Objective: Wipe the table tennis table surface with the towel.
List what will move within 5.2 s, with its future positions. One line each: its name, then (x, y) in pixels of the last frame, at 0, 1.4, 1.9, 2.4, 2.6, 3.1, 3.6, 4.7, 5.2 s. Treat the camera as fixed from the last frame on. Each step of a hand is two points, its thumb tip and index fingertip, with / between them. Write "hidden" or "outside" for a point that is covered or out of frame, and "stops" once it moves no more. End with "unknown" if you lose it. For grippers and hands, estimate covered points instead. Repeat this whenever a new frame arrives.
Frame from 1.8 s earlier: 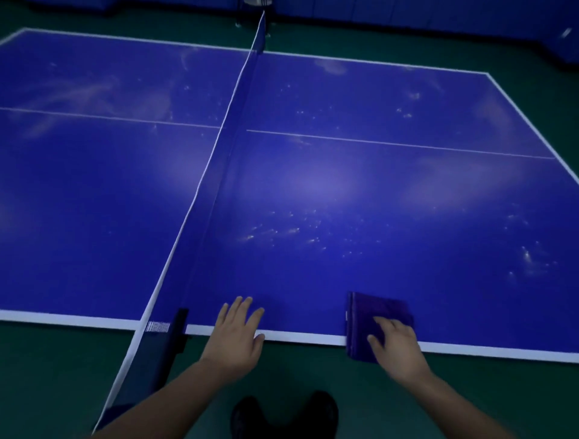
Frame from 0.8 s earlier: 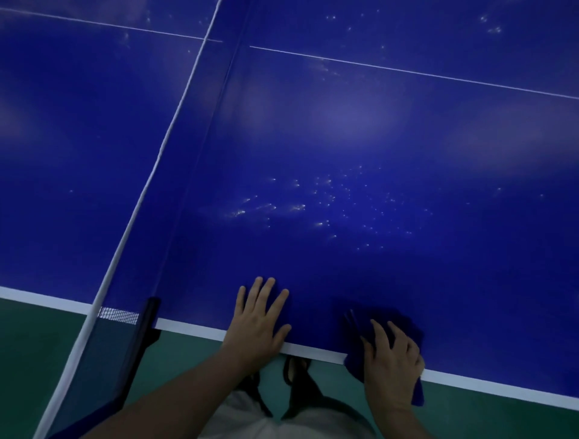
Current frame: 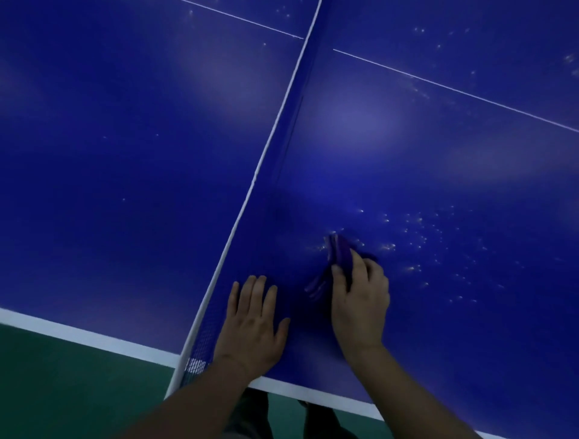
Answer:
folded purple towel: (342, 270) (306, 314) (315, 334) (331, 265) (361, 263) (362, 229) (371, 209) (362, 145) (370, 126)
left hand: (284, 320)/(268, 292) (256, 320)/(260, 295) (266, 282)/(262, 265) (281, 237)/(275, 223) (284, 238)/(275, 223) (286, 237)/(276, 221) (298, 204)/(292, 188) (318, 160)/(310, 144) (341, 142)/(330, 127)
right hand: (337, 269)/(351, 255) (278, 310)/(283, 280) (281, 331)/(286, 297) (310, 256)/(315, 231) (341, 246)/(347, 227) (341, 217)/(344, 197) (352, 195)/(358, 177) (339, 133)/(339, 116) (349, 120)/(345, 105)

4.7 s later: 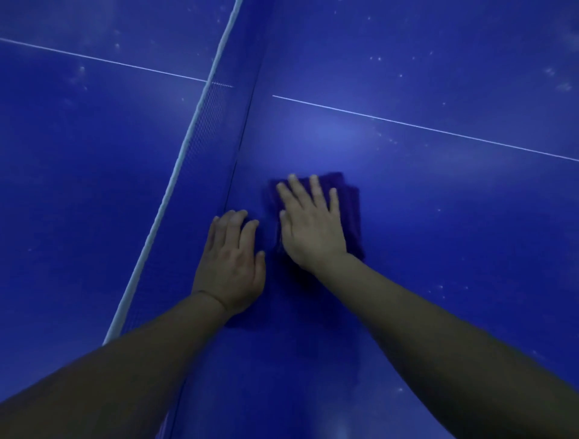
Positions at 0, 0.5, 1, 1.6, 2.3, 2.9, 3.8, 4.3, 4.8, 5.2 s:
folded purple towel: (318, 217) (326, 189) (331, 166) (354, 173) (348, 158) (392, 182) (385, 154) (393, 173) (408, 202) (406, 224)
left hand: (260, 254)/(249, 227) (289, 223)/(276, 199) (289, 222)/(274, 199) (291, 221)/(275, 199) (297, 223)/(276, 196) (343, 228)/(324, 204) (342, 229)/(323, 207) (348, 233)/(323, 207) (348, 231)/(326, 206) (348, 249)/(329, 217)
right hand: (285, 211)/(285, 184) (297, 190)/(292, 167) (302, 165)/(297, 143) (327, 170)/(321, 150) (317, 146)/(320, 123) (364, 171)/(365, 150) (359, 149)/(355, 129) (363, 172)/(354, 151) (377, 200)/(369, 176) (369, 218)/(366, 192)

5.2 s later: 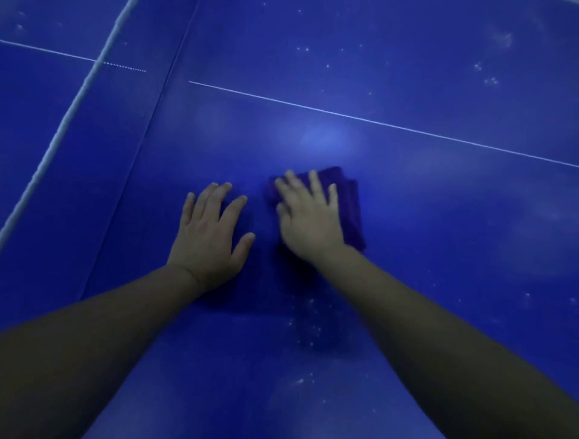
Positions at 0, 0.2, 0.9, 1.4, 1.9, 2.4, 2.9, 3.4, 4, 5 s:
folded purple towel: (320, 210) (347, 245) (317, 245) (335, 280) (321, 304) (307, 359) (305, 405) outside outside outside
left hand: (250, 235)/(238, 204) (242, 287)/(230, 254) (237, 293)/(220, 249) (230, 343)/(217, 298) (228, 349)/(214, 301) (219, 381)/(213, 325) (204, 435)/(203, 365) outside/(197, 394) outside/(189, 422) outside
right hand: (281, 204)/(281, 178) (312, 249)/(305, 222) (277, 233)/(276, 205) (296, 268)/(295, 238) (278, 307)/(276, 269) (262, 366)/(262, 320) (261, 397)/(266, 346) outside/(259, 397) outside outside

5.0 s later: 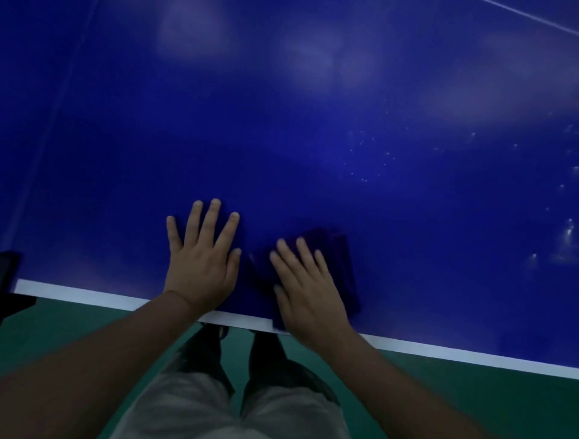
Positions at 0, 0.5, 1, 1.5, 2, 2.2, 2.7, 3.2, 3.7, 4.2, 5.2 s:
folded purple towel: (310, 276) (321, 282) (339, 271) (342, 195) (348, 142) (385, 157) (380, 130) (385, 96) (405, 59) (409, 36) (397, 33)
left hand: (236, 249)/(229, 215) (264, 232)/(260, 200) (272, 219)/(271, 190) (279, 193)/(283, 165) (283, 132)/(286, 105) (284, 123)/(287, 97) (295, 104)/(297, 80) (307, 69)/(307, 47) (320, 37)/(318, 17) (327, 29)/(323, 6) (334, 28)/(328, 8)
right hand: (277, 285)/(276, 252) (284, 286)/(285, 254) (311, 270)/(312, 250) (321, 183)/(323, 167) (323, 126)/(332, 116) (362, 144)/(372, 132) (359, 124)/(358, 111) (360, 91)/(357, 84) (385, 48)/(385, 37) (390, 27)/(385, 15) (372, 21)/(370, 7)

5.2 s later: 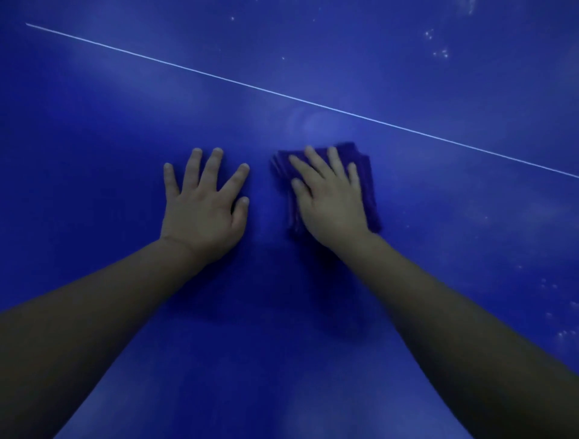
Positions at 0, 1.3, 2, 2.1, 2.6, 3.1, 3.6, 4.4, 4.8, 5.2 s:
folded purple towel: (329, 190) (397, 222) (381, 233) (422, 243) (375, 301) (370, 310) (388, 349) outside outside outside
left hand: (244, 197)/(240, 163) (298, 216)/(295, 183) (295, 267)/(290, 229) (294, 274)/(288, 235) (286, 323)/(281, 278) (285, 356)/(276, 307) (287, 395)/(276, 340) outside outside outside
right hand: (296, 180)/(295, 157) (367, 209)/(366, 184) (354, 223)/(351, 197) (398, 229)/(401, 205) (343, 299)/(335, 265) (335, 303)/(331, 268) (350, 339)/(350, 299) (388, 432)/(392, 391) outside outside

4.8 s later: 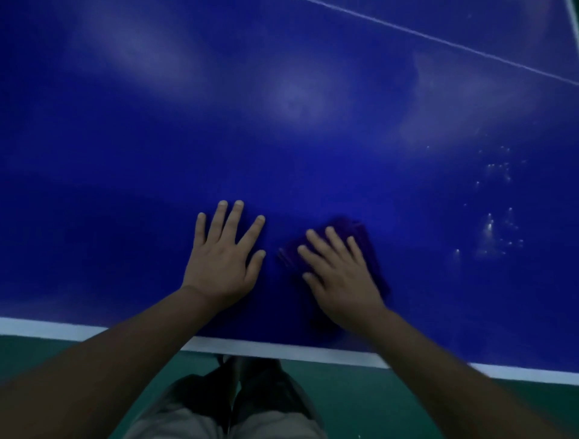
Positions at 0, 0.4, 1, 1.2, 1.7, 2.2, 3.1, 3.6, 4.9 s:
folded purple towel: (337, 267) (312, 298) (359, 331) (379, 275) (420, 272) (453, 257) (439, 273) (434, 220) (441, 110)
left hand: (261, 249)/(256, 215) (257, 255)/(254, 221) (271, 270)/(262, 237) (281, 266)/(269, 233) (335, 265)/(319, 232) (356, 264)/(332, 231) (357, 253)/(343, 221) (369, 192)/(359, 166) (366, 105)/(359, 88)
right hand: (307, 274)/(301, 249) (275, 298)/(276, 268) (326, 330)/(325, 300) (350, 258)/(352, 234) (392, 258)/(391, 236) (427, 243)/(424, 223) (412, 282)/(398, 259) (409, 223)/(398, 205) (424, 94)/(426, 84)

